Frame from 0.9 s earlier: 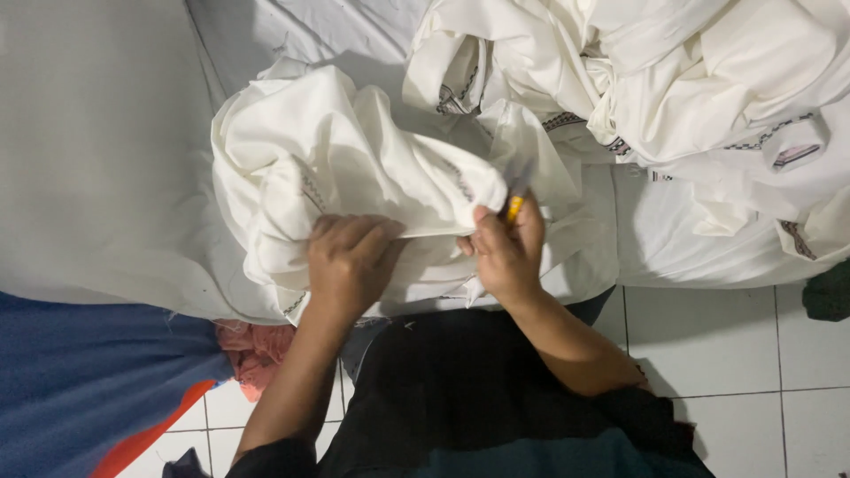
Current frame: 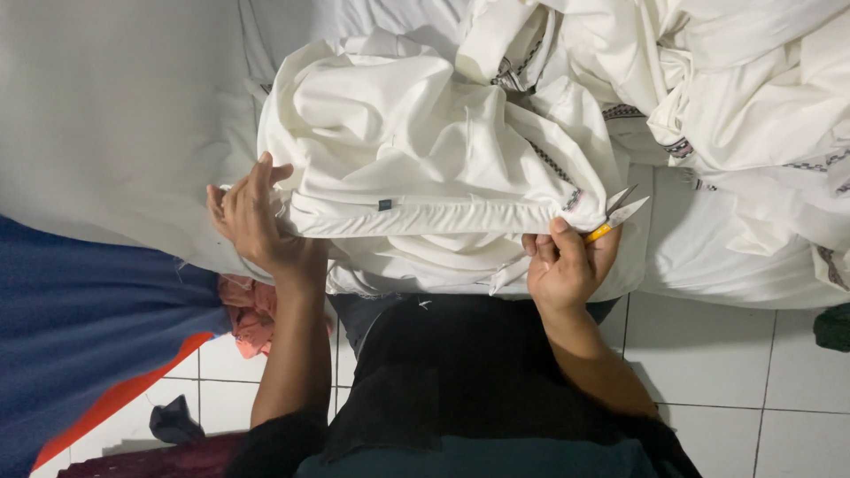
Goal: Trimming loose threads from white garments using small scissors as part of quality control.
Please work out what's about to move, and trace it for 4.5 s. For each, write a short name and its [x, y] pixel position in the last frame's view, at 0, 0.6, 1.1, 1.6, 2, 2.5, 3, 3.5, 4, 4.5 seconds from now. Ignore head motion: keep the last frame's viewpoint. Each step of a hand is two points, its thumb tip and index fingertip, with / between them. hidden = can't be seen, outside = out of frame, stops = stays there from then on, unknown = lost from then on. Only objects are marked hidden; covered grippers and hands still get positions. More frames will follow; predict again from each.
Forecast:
white garment with patterned trim: [418, 159] [425, 156] [420, 162] [416, 167] [411, 168] [414, 167] [409, 167] [407, 167] [393, 166] [395, 164]
small yellow-handled scissors: [614, 219] [617, 219] [665, 230] [667, 206] [681, 210] [685, 207] [646, 210] [662, 200] [468, 304] [472, 232]
left hand: [294, 173]/[262, 156] [377, 236]/[359, 198] [426, 203]/[435, 196] [266, 204]/[267, 200] [245, 181]/[235, 184] [268, 214]/[254, 196] [267, 233]/[279, 262] [276, 239]/[269, 228] [479, 284]/[484, 240] [327, 181]/[293, 114]
right hand: [555, 222]/[582, 205] [567, 220]/[590, 210] [608, 234]/[659, 196] [628, 207]/[644, 189] [634, 193]/[638, 219] [646, 182]/[647, 217] [655, 185]/[641, 205] [631, 205]/[631, 200] [450, 302]/[446, 278] [469, 254]/[473, 189]

